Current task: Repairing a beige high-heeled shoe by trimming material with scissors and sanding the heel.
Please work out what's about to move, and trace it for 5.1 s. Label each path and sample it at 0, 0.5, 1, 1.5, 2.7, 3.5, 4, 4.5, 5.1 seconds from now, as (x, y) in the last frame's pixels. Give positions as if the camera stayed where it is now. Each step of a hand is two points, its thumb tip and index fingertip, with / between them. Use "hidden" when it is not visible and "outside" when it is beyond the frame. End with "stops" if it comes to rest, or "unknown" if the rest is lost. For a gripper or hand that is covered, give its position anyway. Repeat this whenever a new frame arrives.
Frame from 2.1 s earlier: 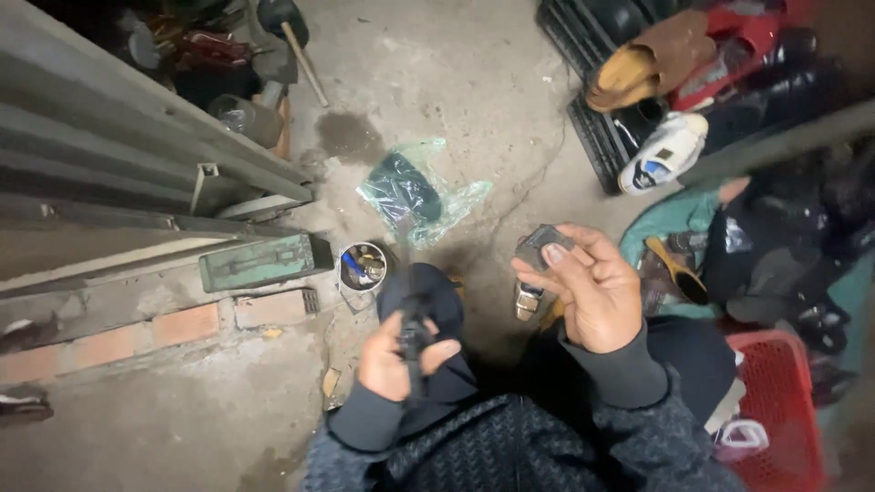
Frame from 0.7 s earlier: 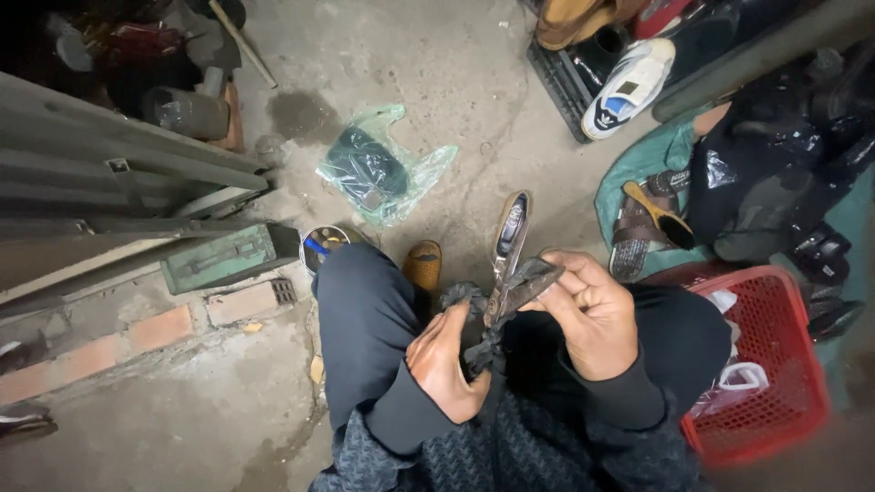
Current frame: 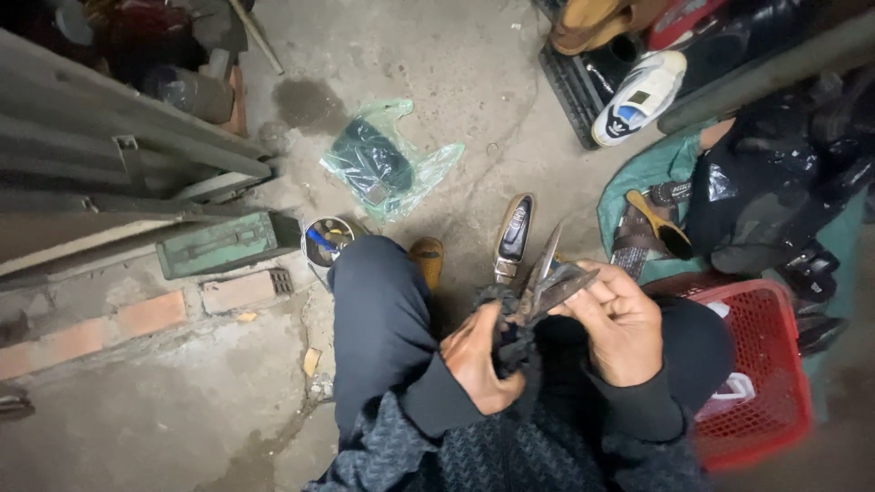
large metal scissors with black wrapped handles: (524, 312) (520, 304) (525, 301) (522, 286) (524, 316) (524, 326) (530, 335) (532, 342) (532, 333)
small dark rubber sole piece: (563, 277) (541, 265) (552, 253) (555, 246) (576, 269) (603, 295) (598, 309) (585, 318) (581, 308)
left hand: (520, 364)/(504, 305) (517, 359)/(496, 304) (517, 357)/(500, 298) (518, 345)/(506, 295) (512, 379)/(497, 298) (503, 377)/(499, 317) (509, 381)/(510, 321) (515, 385)/(515, 323) (511, 380)/(513, 346)
right hand: (572, 289)/(571, 269) (545, 276)/(546, 258) (558, 267)/(559, 249) (556, 248)/(566, 239) (577, 286)/(575, 259) (595, 309)/(598, 281) (592, 323)/(598, 293) (587, 332)/(591, 307) (579, 325)/(586, 302)

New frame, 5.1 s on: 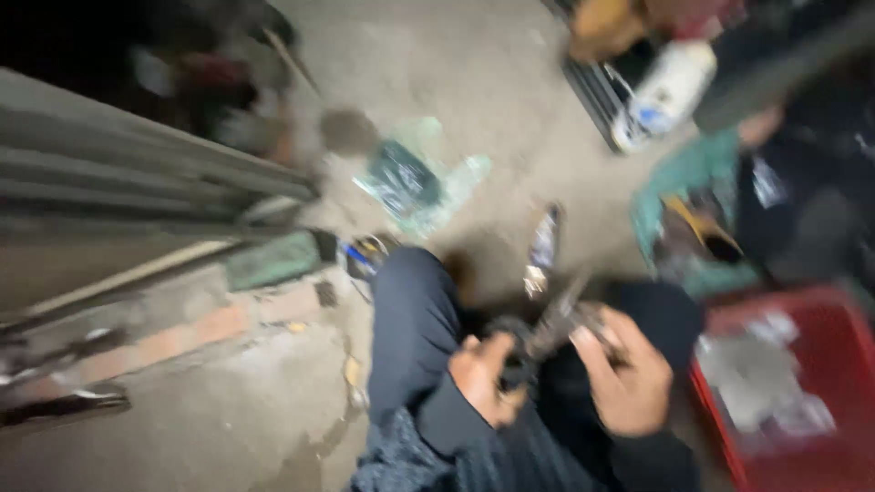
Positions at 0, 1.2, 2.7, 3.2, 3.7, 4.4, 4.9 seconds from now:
large metal scissors with black wrapped handles: (539, 342) (536, 353) (543, 366) stops
small dark rubber sole piece: (582, 316) (582, 332) (586, 354) (571, 351) (583, 350) (586, 355) (585, 357)
left hand: (518, 388)/(519, 354) (521, 406)/(509, 353) (530, 412)/(519, 379) (526, 403)/(520, 372) (520, 401)/(521, 374) (525, 396)/(518, 390) (528, 395)/(518, 382)
right hand: (580, 332)/(589, 309) (576, 346)/(570, 327) (576, 359)/(568, 343) stops

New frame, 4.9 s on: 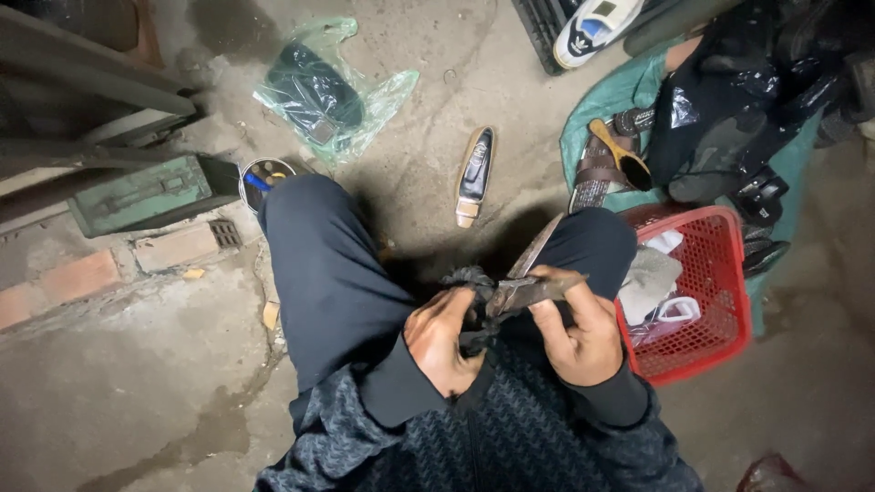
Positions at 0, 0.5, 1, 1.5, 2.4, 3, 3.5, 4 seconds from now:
large metal scissors with black wrapped handles: (500, 299) (501, 297) (466, 275) (498, 282) (488, 277) (452, 262) (478, 279) (486, 284)
small dark rubber sole piece: (547, 286) (547, 277) (563, 251) (545, 255) (555, 247) (554, 231) stops
left hand: (486, 328)/(476, 317) (478, 323)/(479, 300) (479, 327)/(463, 273) (480, 331)/(477, 282) (481, 313)/(481, 287) (464, 298)/(469, 276) (469, 324)/(465, 283) (471, 328)/(466, 281)
right hand: (537, 292)/(529, 276) (531, 292)/(525, 275) (567, 251)/(560, 239) (533, 260)/(532, 242) (545, 253)/(544, 238) (565, 238)/(571, 228) (548, 237)/(558, 218) (555, 238)/(562, 230)

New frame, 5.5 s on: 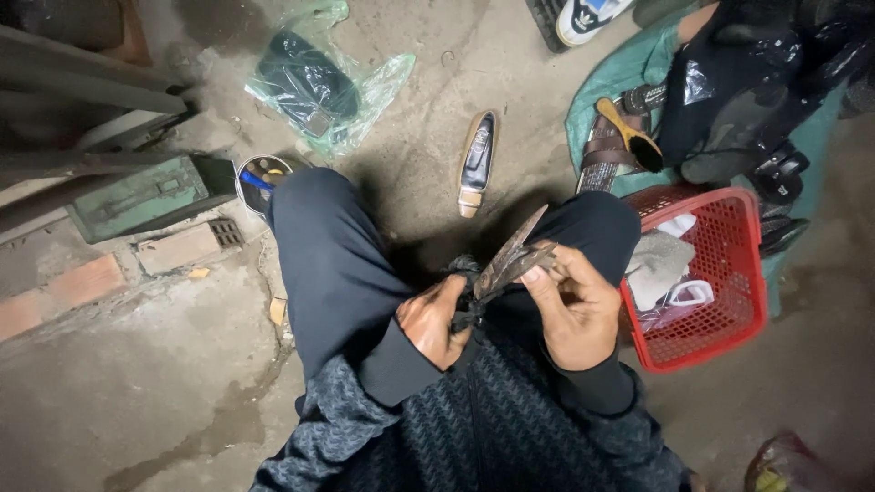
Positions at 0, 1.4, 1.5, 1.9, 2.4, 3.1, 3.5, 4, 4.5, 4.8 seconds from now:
large metal scissors with black wrapped handles: (487, 284) (476, 283) (457, 278) (488, 283) (495, 286) (497, 284) (496, 288) (499, 290) (500, 293) (512, 296)
small dark rubber sole piece: (537, 256) (562, 261) (565, 254) (551, 254) (543, 263) (552, 254) (551, 265) (545, 277) (552, 278) (558, 273)
left hand: (468, 322)/(467, 289) (483, 320)/(472, 291) (481, 319)/(469, 290) (476, 320)/(471, 271) (483, 325)/(479, 278) (483, 330)/(476, 270) (479, 326)/(478, 282) (483, 331)/(481, 284) (478, 332)/(479, 292) (488, 328)/(486, 274)
right hand: (528, 267)/(528, 249) (563, 265)/(563, 249) (567, 260)/(569, 241) (552, 259)/(557, 240) (524, 276)/(526, 269) (549, 260)/(553, 248) (540, 272)/(541, 257) (532, 280)/(535, 265) (532, 283)/(533, 269) (515, 301)/(512, 298)

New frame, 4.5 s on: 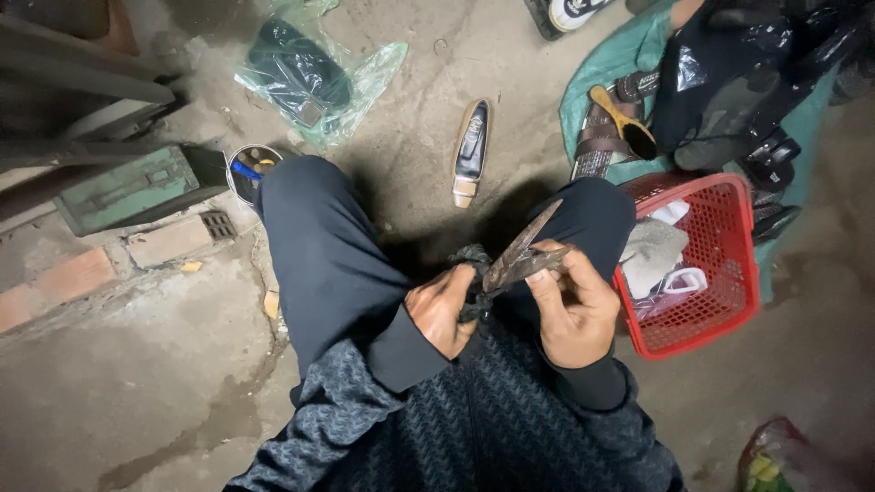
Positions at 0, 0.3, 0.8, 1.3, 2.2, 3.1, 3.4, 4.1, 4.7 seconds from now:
large metal scissors with black wrapped handles: (495, 277) (506, 278) (455, 261) (487, 278) (492, 279) (494, 281) stops
small dark rubber sole piece: (545, 257) (552, 253) (560, 247) (552, 243) (550, 253) (551, 261) stops
left hand: (473, 317)/(474, 277) (483, 311)/(480, 256) (476, 299)/(470, 268) (471, 320)/(467, 269) (470, 323)/(469, 276) (470, 324)/(468, 275) (467, 321)/(468, 277) (468, 321)/(471, 276) (472, 309)/(475, 283)
right hand: (526, 262)/(527, 248) (510, 283)/(506, 280) (565, 251)/(560, 240) (552, 252)/(551, 240) (544, 257)/(539, 245) (539, 265)/(538, 249) (536, 264)/(535, 250) (534, 268)/(531, 255) (542, 280)/(538, 267)

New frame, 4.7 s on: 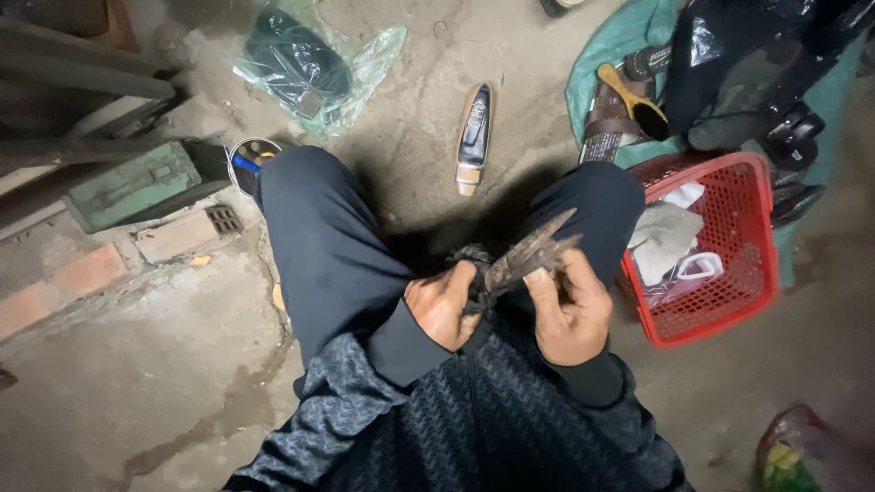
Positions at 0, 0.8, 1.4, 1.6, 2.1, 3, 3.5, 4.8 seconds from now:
small dark rubber sole piece: (547, 254) (555, 235) (542, 245) (541, 243) (547, 245) (542, 260) (547, 256) (551, 250)
left hand: (472, 300)/(474, 273) (483, 308)/(479, 261) (471, 311)/(470, 266) (473, 307)/(470, 262) (475, 306)/(471, 266) (481, 304)/(478, 274) (477, 316)/(479, 255) (484, 310)/(483, 262)
right hand: (541, 270)/(537, 256) (553, 240)/(553, 229) (531, 254)/(529, 236) (531, 255)/(529, 237) (532, 254)/(530, 235) (541, 268)/(534, 258) (543, 262)/(537, 250) (546, 254)/(544, 243)

